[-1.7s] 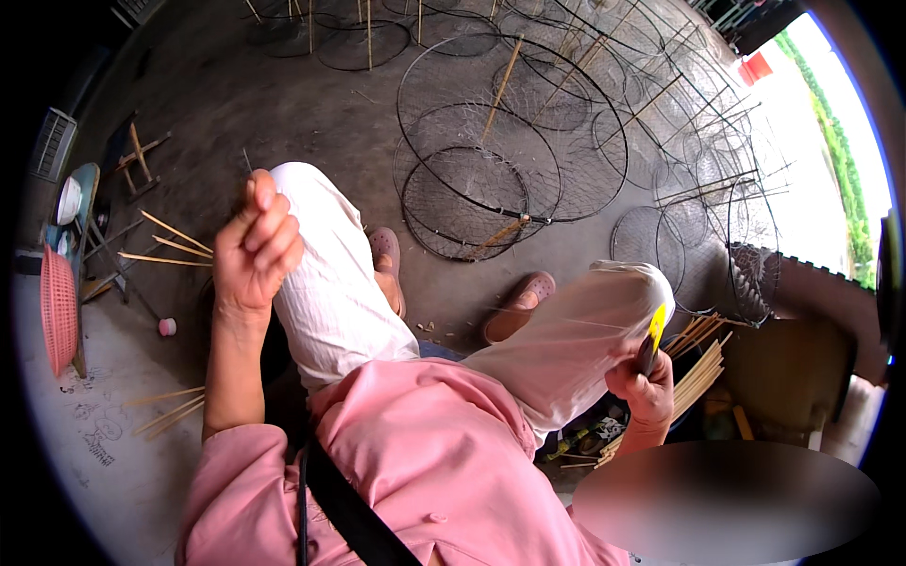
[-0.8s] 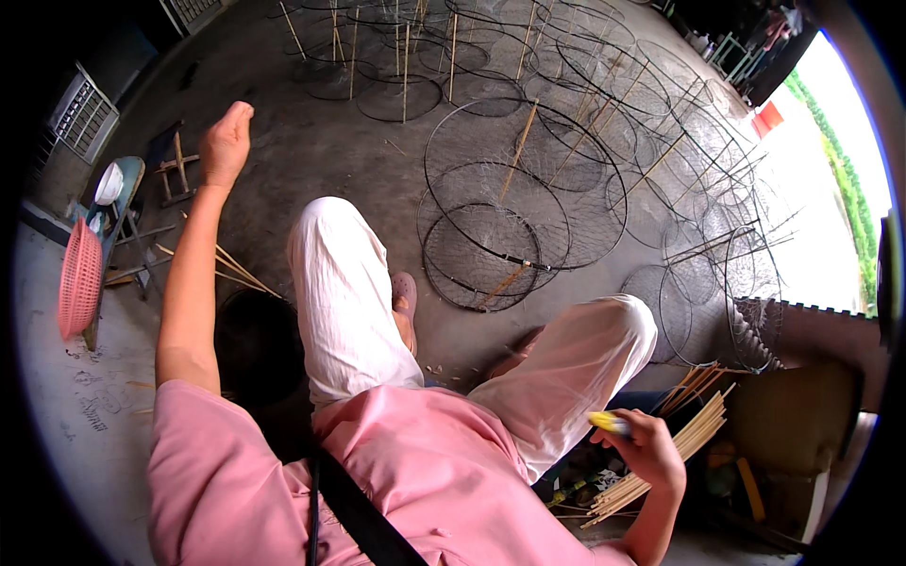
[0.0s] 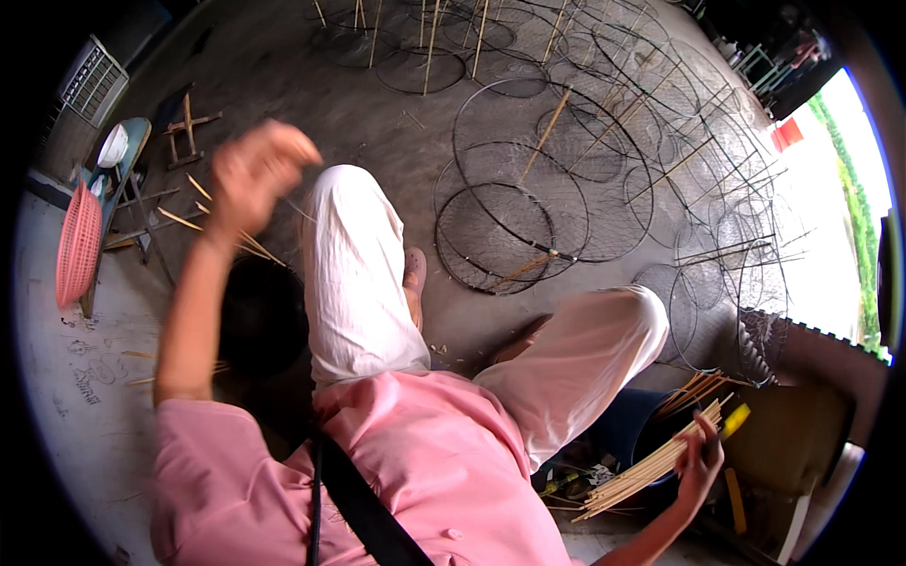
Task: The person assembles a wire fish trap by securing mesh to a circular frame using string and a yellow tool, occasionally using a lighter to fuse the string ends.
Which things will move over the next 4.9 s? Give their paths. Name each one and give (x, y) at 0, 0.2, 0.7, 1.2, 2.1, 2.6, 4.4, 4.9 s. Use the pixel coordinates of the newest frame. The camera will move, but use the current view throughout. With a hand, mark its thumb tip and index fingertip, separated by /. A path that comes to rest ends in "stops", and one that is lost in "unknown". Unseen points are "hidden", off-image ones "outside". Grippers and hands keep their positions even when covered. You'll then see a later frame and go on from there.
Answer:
yellow netting needle with dark twine: (722, 432) (575, 313) (640, 231) (613, 259) (679, 364) (712, 380) (467, 401) (554, 362)
round wire mesh fish trap: (529, 191) (529, 191) (550, 206) (501, 191) (522, 273) (515, 272) stops
left hand: (321, 172)/(320, 181) (368, 481)/(363, 472) (329, 220)/(334, 149) (460, 272)/(465, 262) (512, 233)/(522, 187) (537, 211)/(533, 208) (494, 239)/(522, 261) (526, 290)/(554, 305)
right hand: (689, 443)/(698, 427) (582, 306)/(584, 270) (591, 228)/(586, 229) (574, 251)/(578, 240) (638, 361)/(649, 341) (625, 412)/(664, 353) (478, 366)/(481, 345) (543, 375)/(546, 370)

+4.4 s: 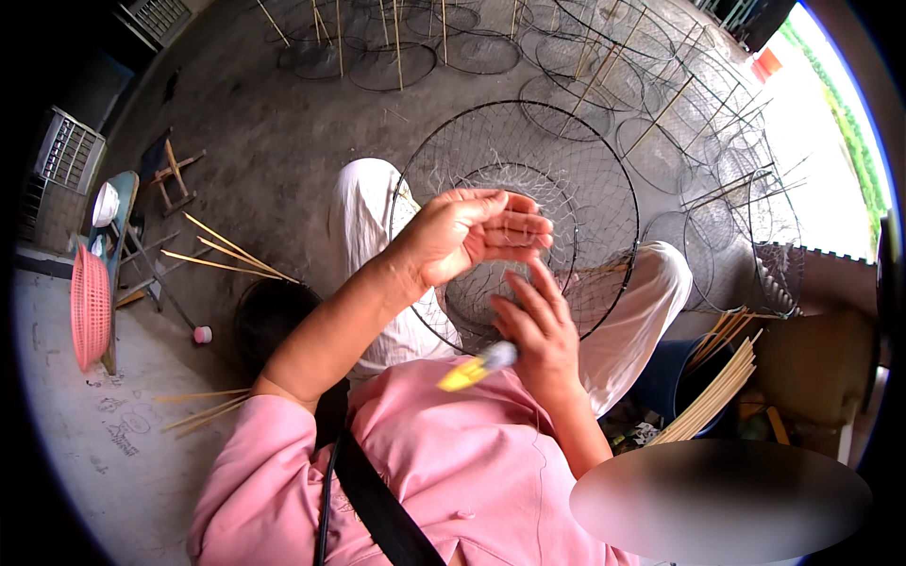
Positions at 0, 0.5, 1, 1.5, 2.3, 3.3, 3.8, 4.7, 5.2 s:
yellow netting needle with dark twine: (493, 359) (571, 305) (572, 273) (575, 269) (547, 285) (535, 280) (502, 262) (474, 199) (437, 201)
round wire mesh fish trap: (512, 231) (511, 233) (512, 229) (501, 226) (486, 235) (479, 237) (466, 238) (475, 219) (491, 210)
left hand: (485, 190)/(517, 206) (527, 237)/(559, 247) (548, 253)/(572, 256) (476, 194)/(510, 206) (442, 225)/(467, 227) (446, 237)/(481, 233) (474, 261)/(485, 243) (457, 238)/(444, 190) (391, 181)/(394, 185)
right hand: (496, 322)/(494, 300) (563, 319)/(564, 315) (555, 282)/(573, 263) (563, 283)/(567, 250) (540, 308)/(533, 273) (525, 296)/(525, 265) (486, 281)/(494, 245) (478, 201)/(486, 198) (439, 207)/(441, 208)

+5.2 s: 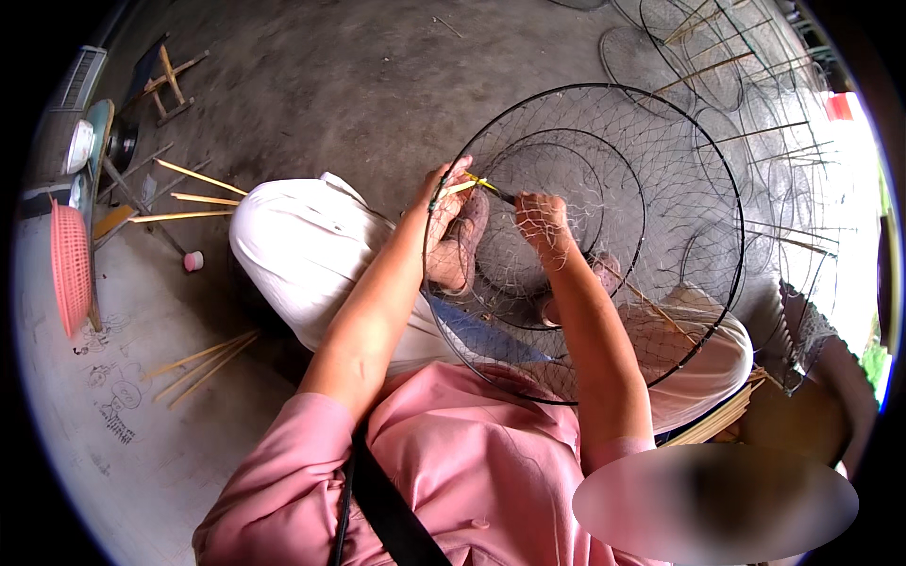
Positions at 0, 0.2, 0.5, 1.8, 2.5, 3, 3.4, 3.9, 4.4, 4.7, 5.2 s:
yellow netting needle with dark twine: (507, 197) (467, 144) (422, 153) (711, 478) (669, 499) (670, 542) outside outside (619, 513) (698, 487) (680, 494)
round wire mesh fish trap: (578, 238) (593, 250) (589, 247) (655, 313) (644, 406) (614, 296) outside (672, 527) (700, 434) (691, 448) (684, 456)
left hand: (448, 155)/(451, 161) (459, 129)/(461, 134) (426, 153)/(426, 156) (508, 303)/(474, 220) (601, 423)/(618, 431) (561, 300)/(564, 285) outside outside (753, 390)/(744, 377) (708, 433)/(711, 418) (708, 445)/(715, 427)
right hand: (510, 208)/(510, 206) (507, 179)/(504, 169) (496, 206)/(500, 190) (752, 468)/(751, 461) (647, 496)/(658, 481) (645, 544)/(648, 535) outside/(722, 559) (609, 556)/(615, 564) (610, 506)/(636, 492) (675, 503)/(676, 487) (657, 504)/(673, 491)

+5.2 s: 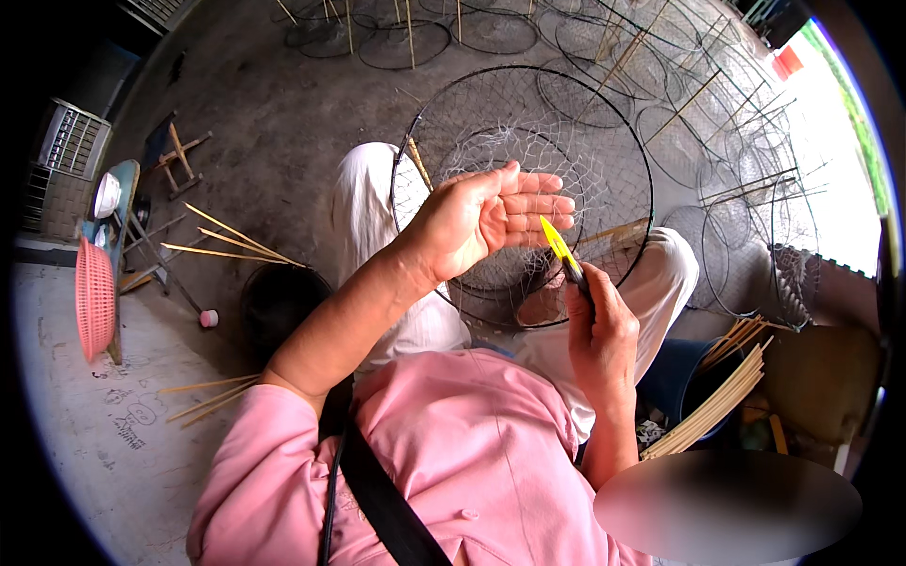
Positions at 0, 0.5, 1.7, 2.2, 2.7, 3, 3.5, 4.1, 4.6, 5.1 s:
yellow netting needle with dark twine: (575, 272) (572, 269) (586, 221) (544, 212) (544, 225) (515, 213) (483, 192) (493, 185) (516, 203) (482, 178)
round wire mesh fish trap: (518, 201) (516, 203) (505, 184) (480, 182) (459, 179) (462, 181) (442, 176) (417, 173) (440, 182) (450, 184)
left hand: (496, 157)/(545, 183) (501, 166)/(546, 191) (476, 158)/(509, 151) (480, 186)/(516, 165) (428, 166)/(486, 161) (439, 178)/(488, 173) (430, 157)/(484, 182) (398, 154)/(444, 160) (423, 166)/(478, 181) (480, 188)/(511, 192)
right hand: (557, 289)/(565, 270) (555, 289)/(563, 273) (572, 242)/(584, 199) (533, 229)/(549, 180) (546, 254)/(527, 207) (505, 232)/(500, 189) (472, 196)/(474, 179) (494, 208)/(472, 165) (529, 220)/(498, 190) (453, 191)/(460, 160)

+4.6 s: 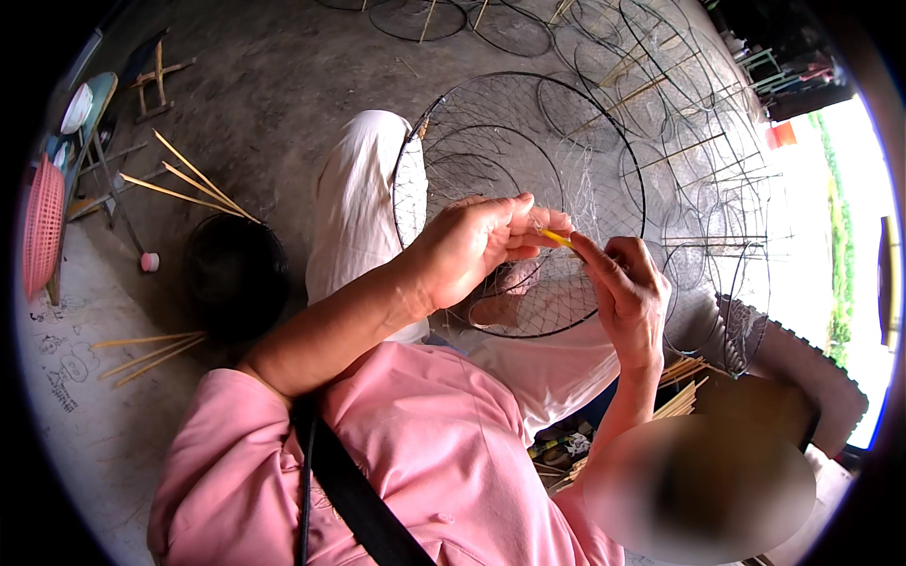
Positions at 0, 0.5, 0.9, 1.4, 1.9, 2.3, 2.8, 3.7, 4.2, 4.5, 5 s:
yellow netting needle with dark twine: (578, 249) (573, 226) (614, 509) (485, 178) (465, 183) (468, 164) (442, 146) (424, 157) stops
round wire mesh fish trap: (515, 208) (519, 210) (512, 187) (489, 177) (483, 196) (494, 197) (498, 187) (503, 203) stops
left hand: (509, 188)/(549, 217) (557, 228)/(574, 236) (526, 130)/(530, 132) (445, 101)/(458, 118) (472, 256)/(465, 221) (429, 216)/(441, 228) (403, 127)/(408, 131) (421, 159)/(419, 163) (425, 154)/(424, 153) (418, 146)/(424, 153) (426, 158)/(428, 153)
right hand: (580, 266)/(569, 234) (536, 226)/(558, 200) (616, 562)/(460, 545) (467, 185)/(477, 180) (452, 200)/(458, 207) (454, 160)/(458, 168) (436, 146)/(435, 149) (448, 164)/(444, 170) (447, 160)/(443, 166) (443, 166)/(439, 171) (452, 153)/(443, 160)

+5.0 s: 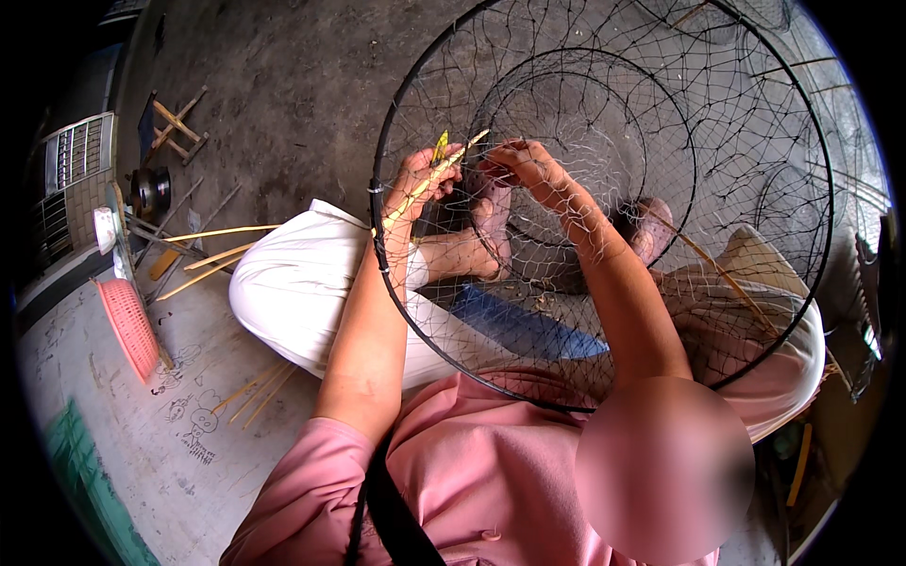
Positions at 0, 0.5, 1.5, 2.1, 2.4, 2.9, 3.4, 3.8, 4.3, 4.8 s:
yellow netting needle with dark twine: (437, 156) (444, 152) (350, 205) (408, 400) (459, 492) (482, 486) hidden hidden hidden (567, 532)
round wire mesh fish trap: (595, 188) (593, 186) (575, 241) (496, 130) (537, 137) stops
left hand: (440, 168)/(445, 151) (445, 166)/(447, 157) (341, 210)/(349, 216) (406, 382)/(414, 388) (475, 493)/(480, 487) (464, 470)/(474, 464) (470, 385)/(474, 385) (467, 407)/(474, 410) (525, 447)/(533, 440) (483, 479)/(493, 472)
right hand: (479, 149)/(473, 157) (465, 163)/(467, 164) (452, 478)/(439, 429) outside outside (470, 509)/(490, 497) unknown

